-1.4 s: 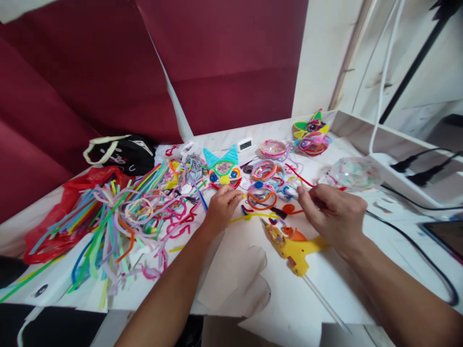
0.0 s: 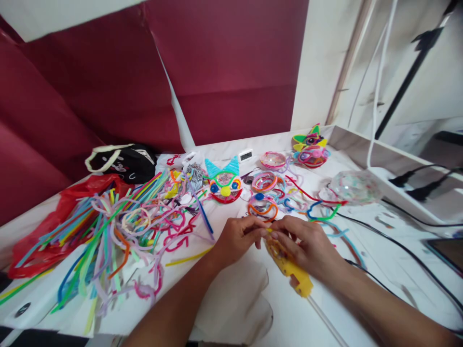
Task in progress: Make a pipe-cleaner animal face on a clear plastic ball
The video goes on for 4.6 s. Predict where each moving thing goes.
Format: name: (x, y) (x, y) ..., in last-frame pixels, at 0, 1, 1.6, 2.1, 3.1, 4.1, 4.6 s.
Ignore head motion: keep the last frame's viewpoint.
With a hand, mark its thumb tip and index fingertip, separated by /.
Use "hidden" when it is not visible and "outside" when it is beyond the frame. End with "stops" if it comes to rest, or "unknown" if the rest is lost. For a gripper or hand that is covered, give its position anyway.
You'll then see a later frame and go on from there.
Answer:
yellow pipe cleaner: (206, 254) (206, 255) (208, 254) (247, 235) (227, 242) stops
yellow pipe-cleaner coil: hidden hidden hidden hidden hidden (146, 234) (196, 216)
left hand: (268, 232)/(270, 233) (270, 235)/(272, 238) (271, 240)/(274, 239) (245, 219)/(249, 221) (149, 245)/(151, 246) (151, 233)/(149, 231) (200, 221)/(202, 210)
right hand: (274, 232)/(271, 236) (280, 238)/(275, 240) (279, 244)/(277, 244) stops

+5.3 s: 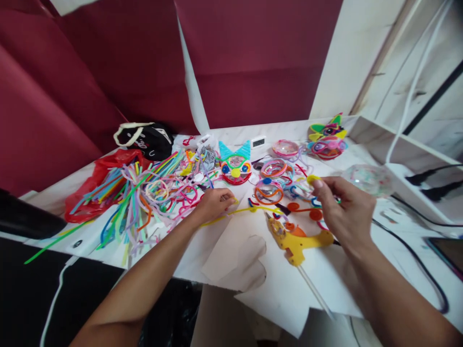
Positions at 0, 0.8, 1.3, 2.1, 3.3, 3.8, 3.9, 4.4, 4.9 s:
yellow pipe cleaner: (242, 210) (260, 209) (254, 194) (248, 184) (251, 196) stops
yellow pipe-cleaner coil: (313, 179) (283, 197) (259, 226) (242, 230) stops
yellow pipe-cleaner coil: (231, 206) (243, 206) (250, 207) stops
left hand: (235, 201)/(234, 203) (251, 210)/(254, 211) (242, 197)/(248, 195) (236, 188)/(243, 186) (239, 194)/(246, 190) (238, 194)/(246, 190) (238, 194)/(246, 190) (241, 196)/(247, 191) (242, 196)/(248, 192)
right hand: (314, 184)/(312, 188) (288, 200)/(285, 204) (260, 227)/(259, 230) (272, 197)/(273, 190) (270, 207)/(264, 211) (276, 209)/(264, 208) (276, 207)/(265, 209) (277, 209)/(268, 210) (280, 214)/(270, 210)

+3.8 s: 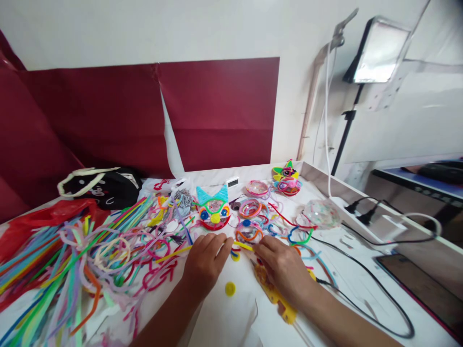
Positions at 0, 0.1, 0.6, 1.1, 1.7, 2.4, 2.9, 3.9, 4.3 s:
left hand: (225, 246)/(232, 240) (225, 246)/(232, 240) (228, 247)/(234, 241) (228, 246)/(234, 242) (231, 249)/(235, 244) (234, 253)/(237, 249) (234, 252)/(236, 250) (232, 250)/(238, 245) (231, 249)/(237, 244)

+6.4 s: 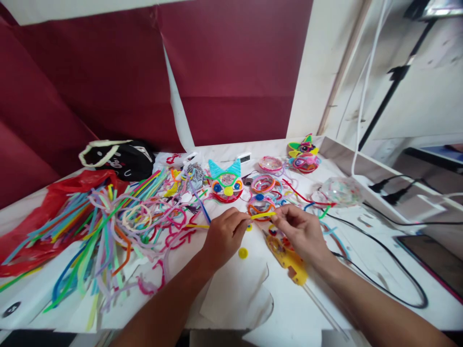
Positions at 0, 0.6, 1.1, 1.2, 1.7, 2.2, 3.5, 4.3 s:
right hand: (272, 217)/(275, 221) (273, 225)/(272, 229) (272, 228)/(269, 235) (272, 225)/(272, 233) (265, 220)/(267, 223) (268, 227)/(265, 230) (267, 226)/(264, 226) (265, 220)/(267, 224)

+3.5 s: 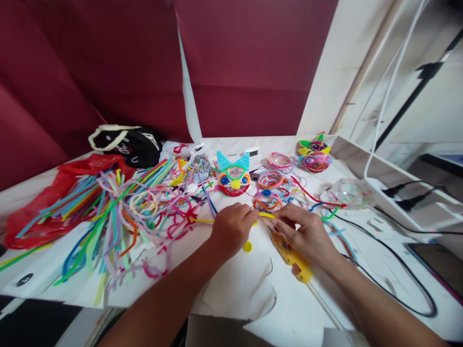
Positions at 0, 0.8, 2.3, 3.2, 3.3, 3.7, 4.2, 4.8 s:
left hand: (253, 213)/(255, 218) (260, 218)/(261, 222) (258, 216)/(261, 218) (259, 216)/(262, 219) (261, 218)/(263, 221) (255, 215)/(259, 218) stops

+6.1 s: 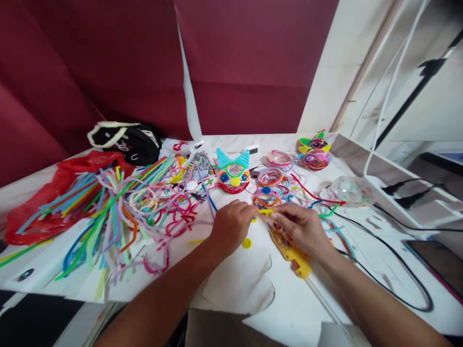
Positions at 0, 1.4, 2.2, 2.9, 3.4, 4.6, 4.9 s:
yellow pipe cleaner: (263, 211) (264, 218) (264, 212) (264, 214) (264, 214) (250, 222) (251, 218)
left hand: (254, 212)/(255, 217) (253, 214)/(254, 222) (256, 212)/(258, 216) (255, 213)/(256, 217) (255, 212)/(255, 217) (252, 199)/(248, 202) (245, 193)/(240, 197)
right hand: (272, 215)/(268, 214) (270, 221)/(267, 224) (270, 216)/(269, 219) (270, 219)/(270, 224) (268, 218)/(267, 220) (262, 226)/(260, 224) (253, 251)/(259, 261)

